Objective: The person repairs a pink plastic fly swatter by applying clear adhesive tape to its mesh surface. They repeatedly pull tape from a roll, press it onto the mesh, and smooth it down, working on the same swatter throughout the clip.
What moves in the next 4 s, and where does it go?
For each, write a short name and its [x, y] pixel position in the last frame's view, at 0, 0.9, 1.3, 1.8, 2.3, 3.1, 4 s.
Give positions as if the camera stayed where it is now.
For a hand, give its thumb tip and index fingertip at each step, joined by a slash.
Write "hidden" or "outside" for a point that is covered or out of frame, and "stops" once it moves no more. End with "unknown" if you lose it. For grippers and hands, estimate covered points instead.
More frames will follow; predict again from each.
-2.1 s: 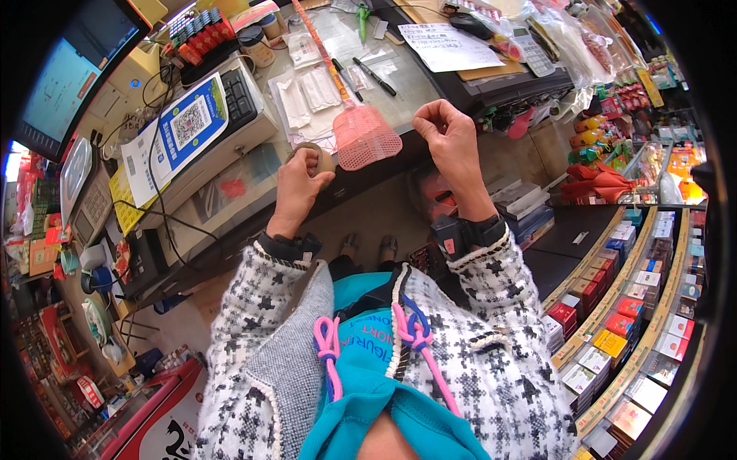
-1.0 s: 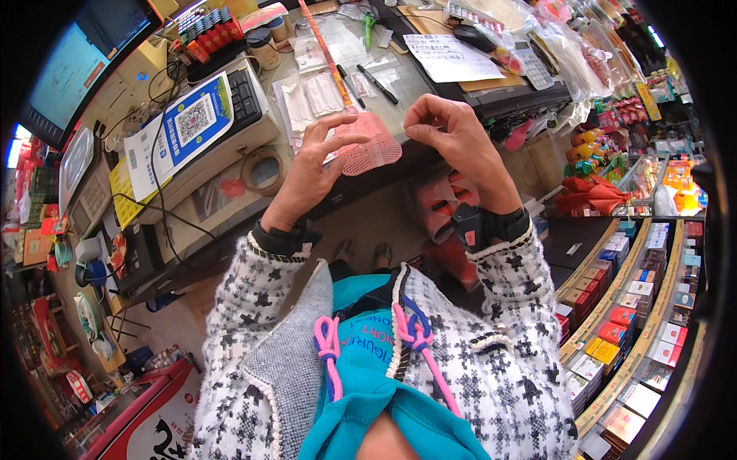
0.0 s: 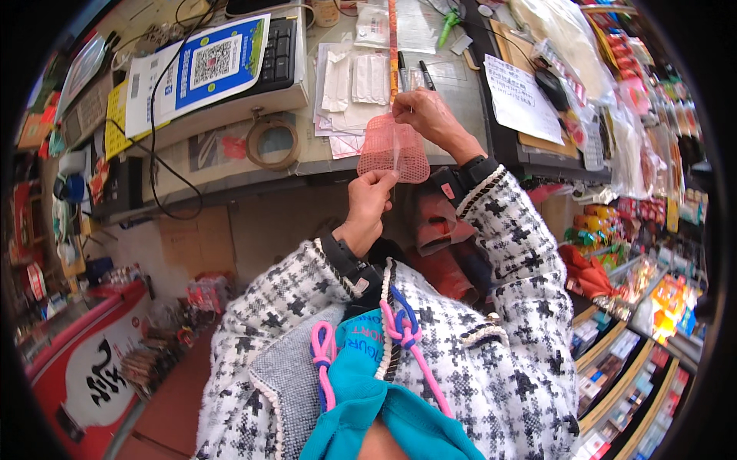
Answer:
left hand: [395, 173]/[393, 177] [393, 160]/[390, 166] [393, 160]/[388, 166] [389, 168]/[387, 177] [380, 175]/[377, 175] [381, 152]/[391, 134] [364, 160]/[388, 148]
right hand: [400, 117]/[401, 111] [392, 112]/[394, 108] [386, 113]/[392, 94] [384, 116]/[387, 88] [386, 121]/[388, 90] [390, 111]/[391, 96] [396, 105]/[405, 101]

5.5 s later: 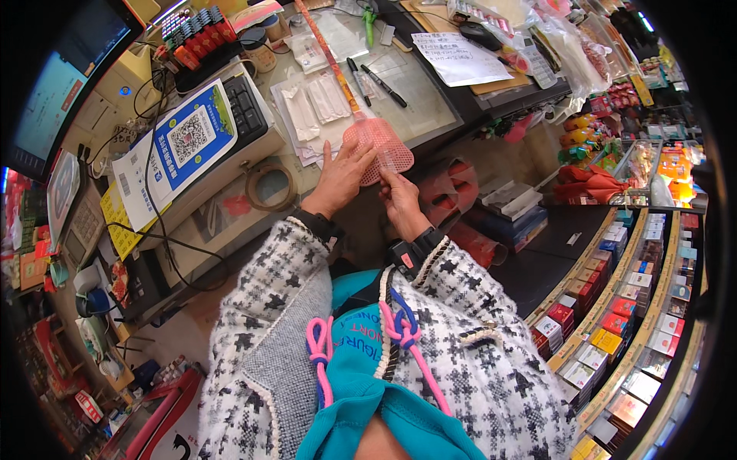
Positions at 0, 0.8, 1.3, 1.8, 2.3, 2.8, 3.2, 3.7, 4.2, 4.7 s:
roll of clear tape: [272, 186] [270, 184] [372, 214] [393, 235] [386, 233] [381, 232] stops
left hand: [353, 174]/[375, 149] [299, 199]/[290, 190] [351, 212]/[352, 207] [373, 222]/[371, 231] [353, 201]/[359, 218] [340, 188]/[353, 216] [342, 189]/[353, 218] [361, 194]/[355, 222] [363, 194]/[352, 216] [363, 193]/[351, 215]
right hand: [382, 167]/[384, 175] [387, 192]/[387, 196] [398, 177]/[395, 177] [391, 226]/[384, 228] [401, 230]/[385, 218] [398, 226]/[387, 217] [396, 234]/[384, 225] [383, 230]/[375, 223] stops

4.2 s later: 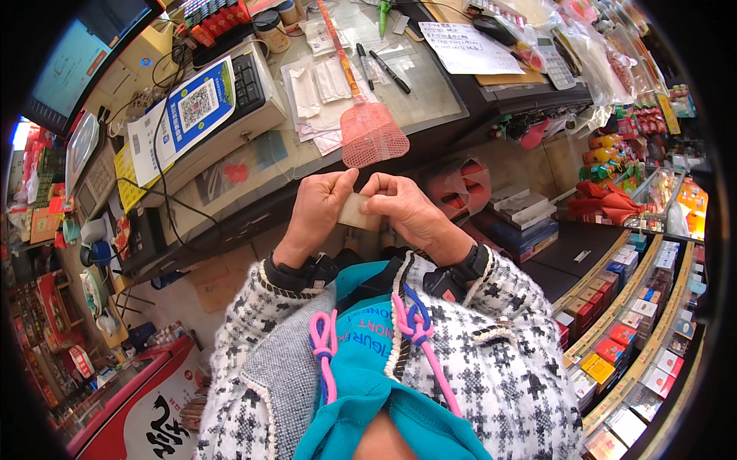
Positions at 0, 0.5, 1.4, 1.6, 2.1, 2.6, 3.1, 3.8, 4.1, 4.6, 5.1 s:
roll of clear tape: [358, 212] [359, 211] [362, 213] [364, 220] [366, 223] [365, 224] [364, 225] [364, 231] [364, 232] [363, 179] [369, 171]
left hand: [355, 172]/[343, 194] [355, 171]/[342, 192] [351, 206]/[352, 204] [351, 214]/[352, 215] [345, 210]/[355, 209] [346, 219]/[355, 216] [345, 217]/[355, 220] [347, 222]/[356, 225] [337, 214]/[352, 213] [339, 186]/[340, 158] [345, 174]/[342, 168]
right hand: [364, 207]/[363, 201] [368, 206]/[363, 200] [368, 209]/[361, 205] [370, 216]/[363, 214] [373, 214]/[365, 212] [371, 216]/[364, 214] [368, 218]/[362, 216] [369, 224]/[364, 223] [369, 221]/[363, 220] [365, 182]/[369, 174] [363, 182]/[370, 170]

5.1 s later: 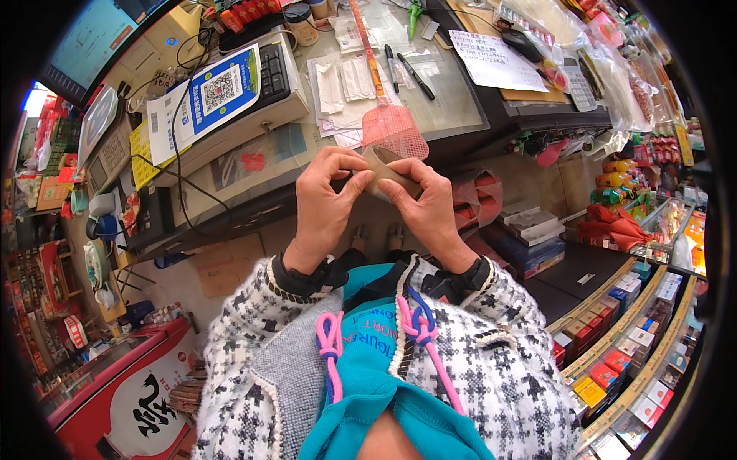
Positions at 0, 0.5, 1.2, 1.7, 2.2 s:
roll of clear tape: [389, 174] [382, 180] [360, 158] [351, 164] [348, 167]
right hand: [383, 184]/[390, 172] [376, 194]/[385, 178] [376, 179]/[377, 168] [381, 166]/[380, 159] [377, 164]/[375, 162]

